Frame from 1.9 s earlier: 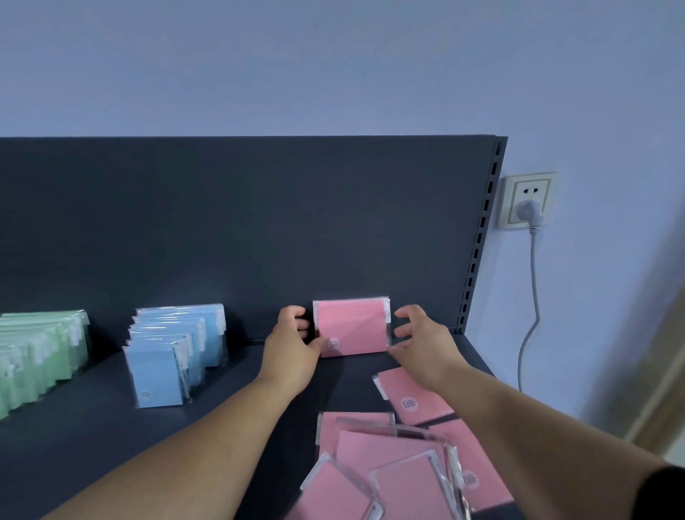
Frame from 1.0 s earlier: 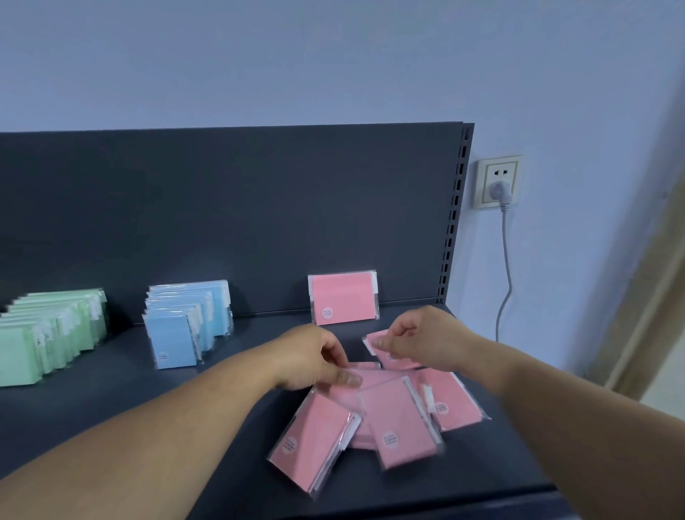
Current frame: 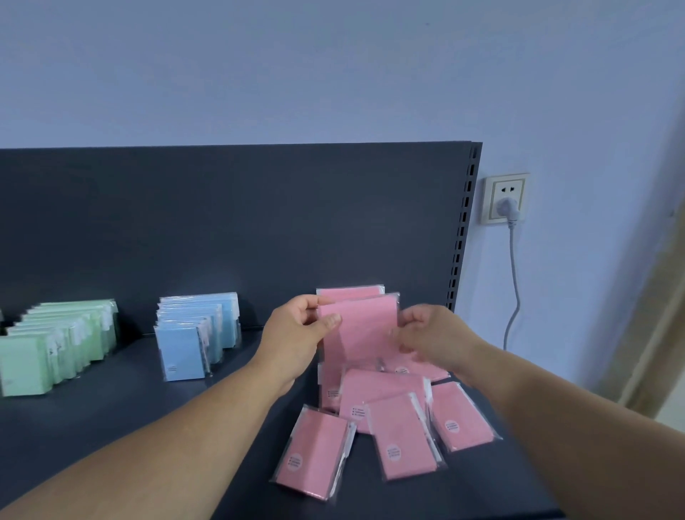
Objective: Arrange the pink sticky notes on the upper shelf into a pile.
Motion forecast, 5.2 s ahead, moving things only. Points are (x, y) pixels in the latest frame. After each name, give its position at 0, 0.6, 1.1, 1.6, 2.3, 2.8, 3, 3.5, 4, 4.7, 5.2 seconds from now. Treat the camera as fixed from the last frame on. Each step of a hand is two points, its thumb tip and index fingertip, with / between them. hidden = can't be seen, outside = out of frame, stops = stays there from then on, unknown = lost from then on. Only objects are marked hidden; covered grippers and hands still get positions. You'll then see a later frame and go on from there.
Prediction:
large pink sticky note pack: (360, 328) (330, 326) (359, 312) hidden hidden hidden hidden hidden hidden hidden hidden
large pink sticky note pack: (382, 395) (379, 353) (361, 343) (347, 306) (348, 297) (355, 299) stops
medium pink sticky note pack: (333, 386) (333, 386) (333, 386) (333, 386) (333, 386) (333, 386) (333, 386) (348, 377) (344, 343) (355, 308) hidden
medium pink sticky note pack: (417, 367) (417, 367) (417, 367) (417, 367) (417, 367) (417, 367) (409, 360) (402, 353) (374, 331) (361, 335) (356, 322)
left hand: (336, 316)/(333, 302) (307, 303)/(306, 301) (343, 320)/(344, 304) (326, 309)/(325, 303) (328, 318)/(317, 311) (324, 314)/(310, 308) (347, 333)/(332, 329) (354, 379)/(338, 350) (329, 312)/(335, 304) (351, 334)/(333, 309) (342, 326)/(323, 318)
right hand: (382, 333)/(386, 330) (378, 343)/(384, 339) (356, 334)/(389, 304) (366, 313)/(377, 311) (380, 313)/(378, 283) (392, 327)/(404, 309) (396, 371)/(424, 342) (400, 360)/(416, 324) (381, 334)/(383, 331) (374, 339)/(379, 340) (376, 328)/(379, 295)

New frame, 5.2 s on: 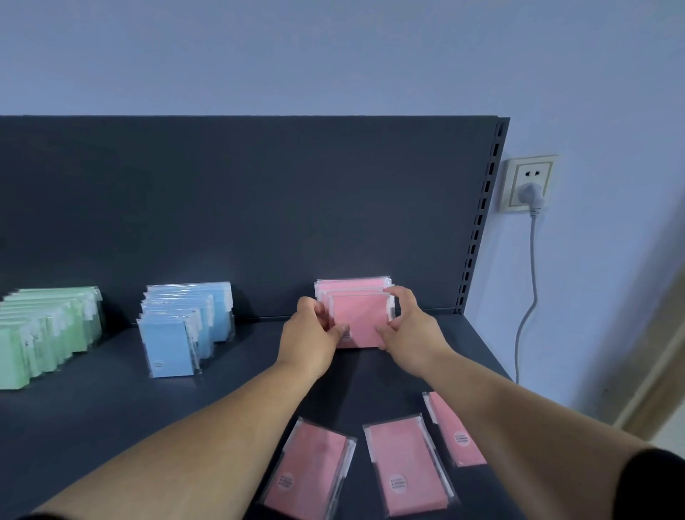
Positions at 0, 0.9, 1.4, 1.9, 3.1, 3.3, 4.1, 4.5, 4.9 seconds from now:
medium pink sticky note pack: (360, 321) (355, 302) stops
small pink sticky note pack: (309, 471) (337, 432) (334, 402) (340, 358) (371, 360) hidden hidden hidden hidden
small pink sticky note pack: (408, 466) (402, 444) (394, 393) (401, 339) (394, 330) hidden hidden hidden hidden
small pink sticky note pack: (458, 432) (458, 432) (458, 432) (458, 432) (404, 368) (387, 365) (363, 326) (366, 331) (359, 332)
left hand: (344, 321)/(323, 312) (357, 437)/(332, 390) (354, 418)/(337, 373) (336, 322)/(348, 321) (381, 326)/(384, 325) (392, 364)/(378, 336) (350, 327)/(347, 313) (353, 334)/(344, 317) (341, 336)/(308, 294)
right hand: (381, 324)/(385, 288) (403, 447)/(410, 385) (399, 437)/(399, 362) (403, 349)/(400, 328) (396, 374)/(413, 337) (378, 367)/(388, 356) (364, 333)/(374, 326) (364, 338)/(388, 310) (357, 337)/(384, 294)

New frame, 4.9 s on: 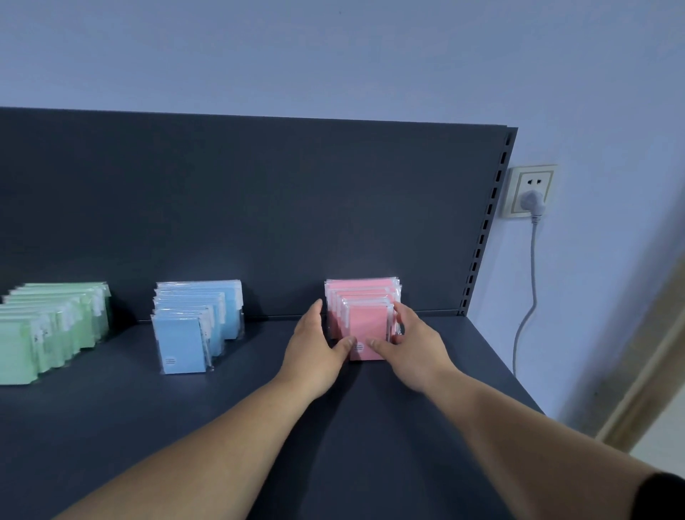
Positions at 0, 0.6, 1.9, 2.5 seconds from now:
small pink sticky note pack: (368, 331) (356, 328) (348, 332) (346, 332)
left hand: (352, 335)/(318, 293) (349, 331)/(323, 287) (340, 330)/(323, 303) (348, 342)/(325, 307)
right hand: (367, 337)/(392, 295) (352, 338)/(370, 295) (357, 334)/(371, 287) (352, 347)/(372, 285)

